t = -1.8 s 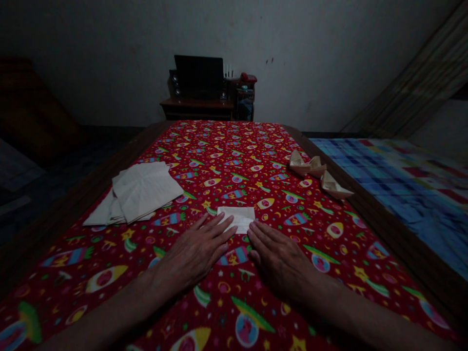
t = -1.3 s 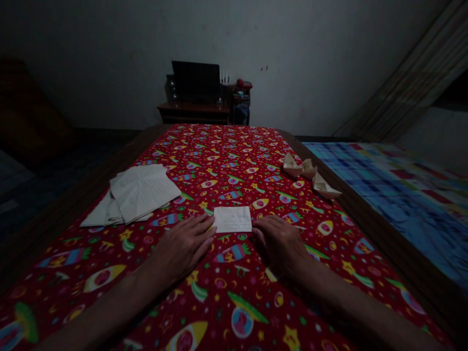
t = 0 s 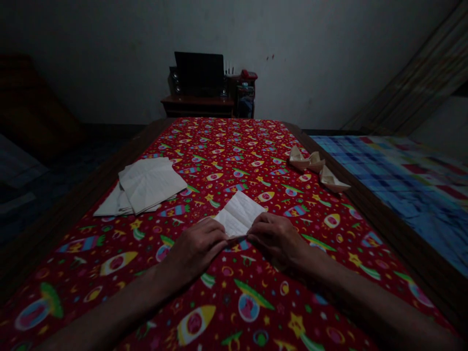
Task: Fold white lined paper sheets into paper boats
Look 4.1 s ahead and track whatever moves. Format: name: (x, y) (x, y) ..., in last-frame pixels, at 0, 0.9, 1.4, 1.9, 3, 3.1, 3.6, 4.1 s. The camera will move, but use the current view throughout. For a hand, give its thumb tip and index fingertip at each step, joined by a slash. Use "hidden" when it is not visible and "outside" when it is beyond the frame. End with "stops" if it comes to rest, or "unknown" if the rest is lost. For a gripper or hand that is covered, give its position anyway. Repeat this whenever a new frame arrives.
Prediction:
left hand: (227, 241)/(229, 244) (229, 238)/(228, 243) (227, 228)/(223, 235) (228, 226)/(223, 232) (228, 227)/(233, 218) (231, 233)/(241, 223) (219, 248)/(240, 231) (214, 247)/(243, 234)
right hand: (250, 238)/(250, 241) (254, 239)/(253, 244) (255, 233)/(257, 238) (263, 231)/(252, 227) (256, 242)/(247, 235) stops

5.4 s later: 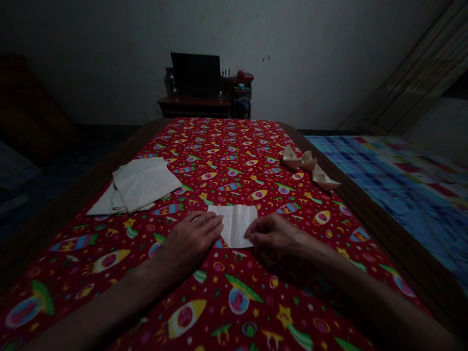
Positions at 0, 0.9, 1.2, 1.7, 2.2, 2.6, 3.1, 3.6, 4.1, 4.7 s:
left hand: (215, 235)/(226, 227) (209, 246)/(231, 234) (210, 247)/(232, 234) (211, 247)/(232, 234) (213, 248)/(235, 236) (216, 252)/(236, 238) (219, 253)/(236, 243) (217, 252)/(237, 240) (217, 268)/(235, 250) (227, 224)/(236, 213)
right hand: (253, 238)/(246, 240) (250, 245)/(243, 246) (238, 228)/(242, 234) (238, 224)/(244, 229) (237, 225)/(244, 228) (238, 225)/(244, 227) (242, 244)/(230, 235) (274, 254)/(251, 233) (238, 261)/(227, 233) (240, 230)/(243, 231)

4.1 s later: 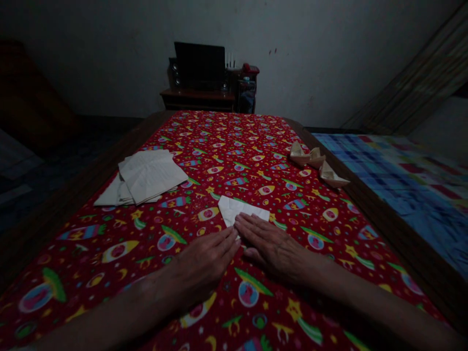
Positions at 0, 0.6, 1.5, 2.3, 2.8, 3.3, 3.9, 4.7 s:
left hand: (225, 261)/(243, 245) (234, 219)/(243, 208) (230, 214)/(235, 200) (225, 208)/(226, 214) (215, 215)/(228, 213) (239, 253)/(252, 225) (225, 213)/(225, 213) (230, 213)/(226, 212)
right hand: (247, 255)/(235, 227) (248, 225)/(250, 226) (257, 222)/(262, 221) (260, 227)/(255, 228) (259, 235)/(254, 233) (265, 247)/(249, 231) (257, 230)/(264, 233) (258, 224)/(266, 219)

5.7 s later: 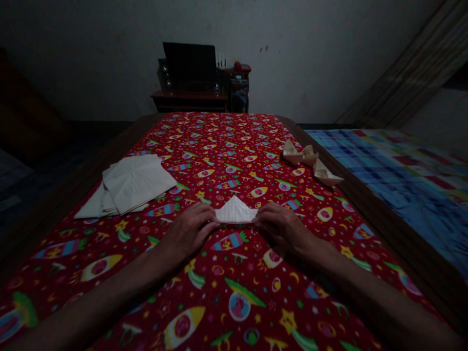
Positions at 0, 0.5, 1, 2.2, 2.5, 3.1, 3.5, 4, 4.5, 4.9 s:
folded white lined paper: (235, 212) (234, 211) (234, 211) (237, 210) (237, 210) (235, 211) (230, 210) (226, 206) (229, 199) (227, 200)
left hand: (218, 223)/(216, 228) (217, 210)/(211, 219) (217, 209)/(210, 215) (222, 230)/(246, 220) (220, 230)/(245, 220) (198, 234)/(222, 218) (193, 230)/(211, 215) (198, 221)/(211, 212) (223, 200)/(227, 195) (222, 202)/(227, 196)
right hand: (257, 223)/(255, 228) (256, 213)/(263, 221) (256, 213)/(266, 222) (255, 212)/(264, 221) (256, 212)/(260, 214) (255, 236)/(248, 225) (246, 223)/(246, 223) (243, 219)/(239, 217) (244, 214)/(240, 215) (241, 213)/(240, 213)

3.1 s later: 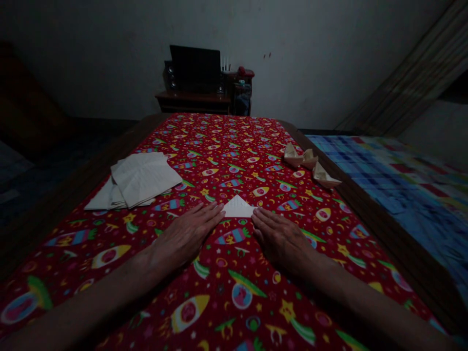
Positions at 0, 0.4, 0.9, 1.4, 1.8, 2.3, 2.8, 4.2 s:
folded white lined paper: (238, 208) (233, 207) (230, 203) (232, 197) (231, 197) (231, 198) (230, 196) (233, 215)
left hand: (202, 229)/(225, 215) (198, 225)/(215, 211) (203, 216)/(215, 208) (227, 197)/(231, 193) (227, 199)/(230, 194) (226, 200)/(230, 191) (230, 201)/(222, 180) (218, 212)/(233, 204)
right hand: (257, 232)/(250, 222) (248, 220)/(248, 221) (246, 216)/(241, 214) (246, 211)/(243, 213) (244, 210)/(242, 210) (243, 210)/(243, 210) (244, 208)/(244, 211) (246, 212)/(241, 208)

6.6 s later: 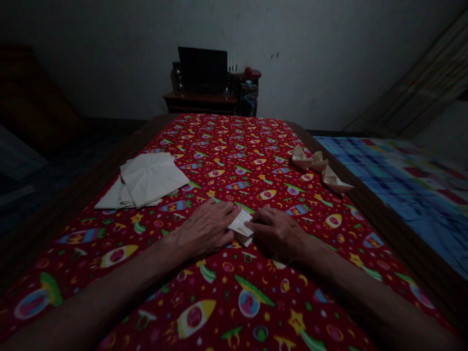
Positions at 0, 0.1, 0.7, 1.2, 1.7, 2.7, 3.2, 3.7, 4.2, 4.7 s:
left hand: (233, 230)/(242, 213) (234, 231)/(242, 214) (231, 224)/(227, 228) (228, 226)/(227, 229) (225, 220)/(223, 225) (223, 233)/(246, 221) (209, 241)/(236, 226) (206, 234)/(226, 229) (227, 219)/(229, 221) (229, 221)/(229, 222)
right hand: (254, 233)/(246, 228) (253, 232)/(248, 229) (255, 219)/(257, 228) (257, 221)/(261, 228) (256, 222)/(260, 228) (265, 228)/(254, 223) (267, 242)/(253, 226) (265, 239)/(253, 226) (258, 233)/(256, 230) (255, 231)/(254, 228)

